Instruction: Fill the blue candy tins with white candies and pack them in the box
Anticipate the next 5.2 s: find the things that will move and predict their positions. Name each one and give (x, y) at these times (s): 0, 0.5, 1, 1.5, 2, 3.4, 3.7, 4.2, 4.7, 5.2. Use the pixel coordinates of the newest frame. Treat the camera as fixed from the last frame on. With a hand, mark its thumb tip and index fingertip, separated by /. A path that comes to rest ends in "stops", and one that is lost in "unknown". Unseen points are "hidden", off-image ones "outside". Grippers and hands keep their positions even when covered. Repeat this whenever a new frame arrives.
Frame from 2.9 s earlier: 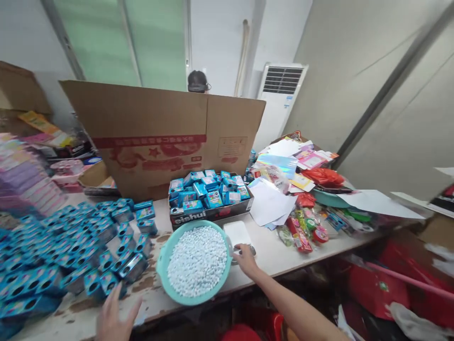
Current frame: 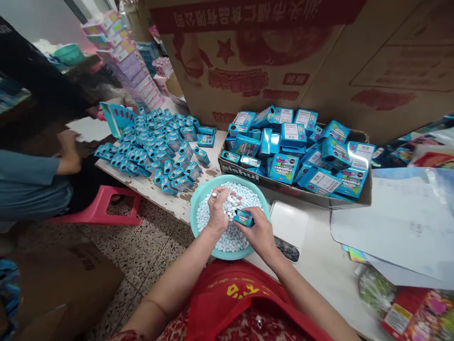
blue candy tin: (243, 218) (245, 215) (243, 209) (244, 209) (251, 213) (240, 210) (238, 209) (293, 225) (296, 222) (296, 222)
blue candy tin: (284, 168) (284, 168) (284, 168) (284, 168) (284, 168) (284, 168) (284, 168) (284, 168) (286, 165) (279, 209)
left hand: (230, 188)/(227, 190) (235, 183)/(230, 188) (236, 180)/(231, 185) (236, 180)/(235, 188) (233, 186)/(234, 191) (229, 178)/(230, 189) (237, 178)/(233, 192) (240, 199)/(237, 199) (291, 170)/(275, 153) (273, 213)/(270, 198)
right hand: (235, 219)/(241, 212) (238, 215)/(244, 208) (238, 213)/(243, 205) (239, 211)/(244, 203) (248, 215)/(254, 206) (236, 212)/(241, 204) (234, 210)/(239, 202) (293, 224)/(301, 218) (310, 229)/(326, 223) (275, 210)/(296, 194)

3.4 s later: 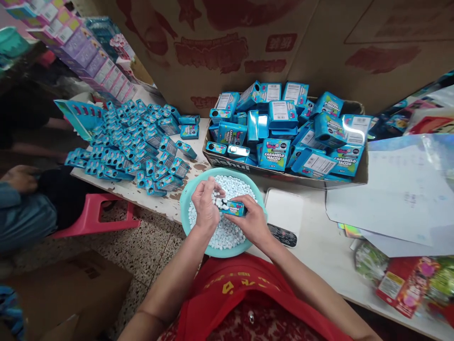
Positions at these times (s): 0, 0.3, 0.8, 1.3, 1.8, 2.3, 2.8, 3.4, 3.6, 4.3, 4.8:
blue candy tin: (232, 207) (230, 207) (288, 216) (292, 209) (292, 209) (292, 209) (292, 209) (292, 209) (292, 209) (256, 216) (254, 211)
blue candy tin: (275, 154) (275, 154) (275, 154) (275, 152) (269, 205) (317, 262) (341, 256) (332, 251) stops
left hand: (213, 179)/(216, 190) (222, 178)/(219, 193) (231, 196)/(227, 197) (282, 157)/(264, 140) (265, 210)/(260, 195) (266, 209)/(267, 206) (294, 204)/(295, 203) (245, 202)/(242, 206) (231, 193)/(231, 197) (240, 181)/(241, 200) (227, 176)/(231, 196)
right hand: (226, 214)/(230, 204) (224, 211)/(228, 202) (288, 219)/(296, 210) (306, 218)/(323, 209) (267, 210)/(289, 185) (311, 261)/(331, 237) (326, 245)/(370, 254) (316, 245)/(346, 248) (320, 248)/(364, 256) (250, 219)/(253, 209) (252, 217)/(257, 206)

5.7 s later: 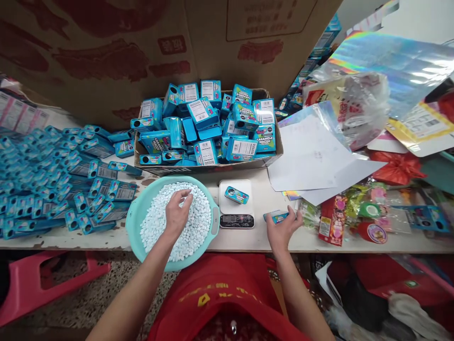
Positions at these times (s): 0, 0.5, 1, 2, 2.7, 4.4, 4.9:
blue candy tin: (237, 195) (237, 195) (234, 198) (192, 216) (176, 215) (115, 140) (92, 150)
blue candy tin: (121, 136) (121, 136) (121, 136) (121, 136) (121, 136) hidden (144, 159)
left hand: (191, 194)/(191, 192) (219, 194)/(218, 182) (233, 207)/(235, 194) (176, 204)/(178, 200) (165, 213)/(170, 206) (115, 144)/(112, 140) (131, 171)/(142, 152)
right hand: (270, 212)/(288, 205) (277, 219)/(296, 214) (254, 218)/(279, 202) (193, 222)/(198, 210) (180, 221)/(187, 208) unknown

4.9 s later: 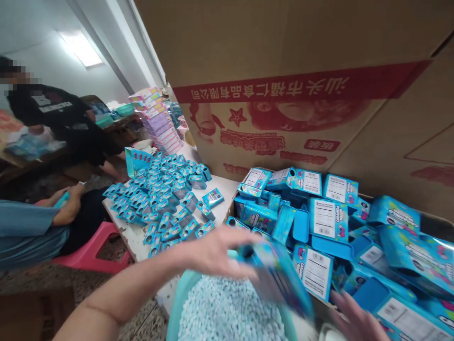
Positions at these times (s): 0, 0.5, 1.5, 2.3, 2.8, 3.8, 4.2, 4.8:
blue candy tin: (277, 275) (287, 273) outside outside outside outside outside outside
blue candy tin: (213, 198) (217, 193) (358, 213) stops
left hand: (250, 274)/(265, 247) (222, 201)/(216, 189) (341, 287)/(340, 258) (253, 322)/(255, 320) (233, 331)/(233, 327) (242, 313)/(240, 330) (246, 324)/(245, 336) (236, 322)/(241, 331)

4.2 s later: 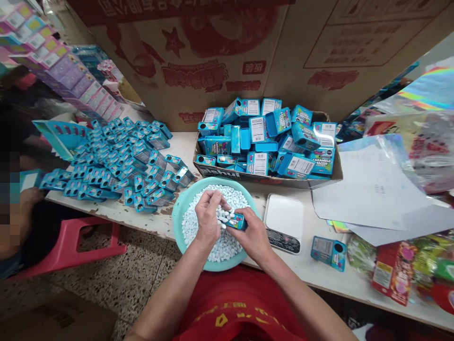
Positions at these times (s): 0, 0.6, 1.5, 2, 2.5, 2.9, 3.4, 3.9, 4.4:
blue candy tin: (235, 221) (236, 221) (232, 222) (233, 222) (235, 221) (236, 218) (235, 219) (240, 220) (295, 217)
left hand: (218, 191)/(220, 199) (212, 192)/(217, 198) (214, 200)/(212, 203) (217, 192)/(213, 196) (223, 189)/(220, 194) (226, 191)/(223, 196) (231, 192)/(226, 199) (243, 192)/(240, 200) (234, 170)/(226, 160)
right hand: (228, 225)/(231, 214) (234, 228)/(238, 217) (231, 226)/(232, 217) (230, 226)/(231, 217) (233, 222)/(236, 213) (233, 224)/(235, 213) (235, 227)/(238, 216) (238, 225)/(242, 213) (296, 218)/(300, 212)

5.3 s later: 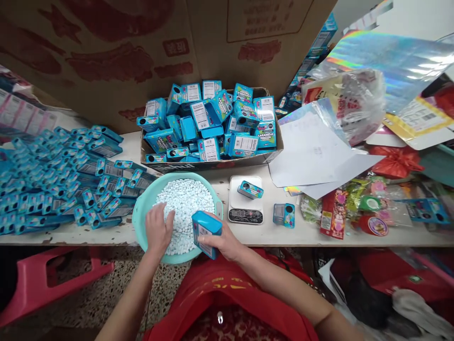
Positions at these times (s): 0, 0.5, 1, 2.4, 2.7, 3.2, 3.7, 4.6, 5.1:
blue candy tin: (206, 232) (211, 228) (191, 217) (205, 210) (182, 219) (179, 216) (179, 217) (173, 214) (176, 213)
left hand: (175, 216)/(170, 206) (184, 197)/(183, 201) unknown
right hand: (198, 238)/(198, 216) (204, 229)/(206, 206) (187, 216)/(191, 207) (198, 217)/(211, 203) (177, 226)/(184, 215) (170, 223)/(175, 211) (168, 222)/(175, 211) (164, 220)/(172, 207) (165, 221)/(174, 206)

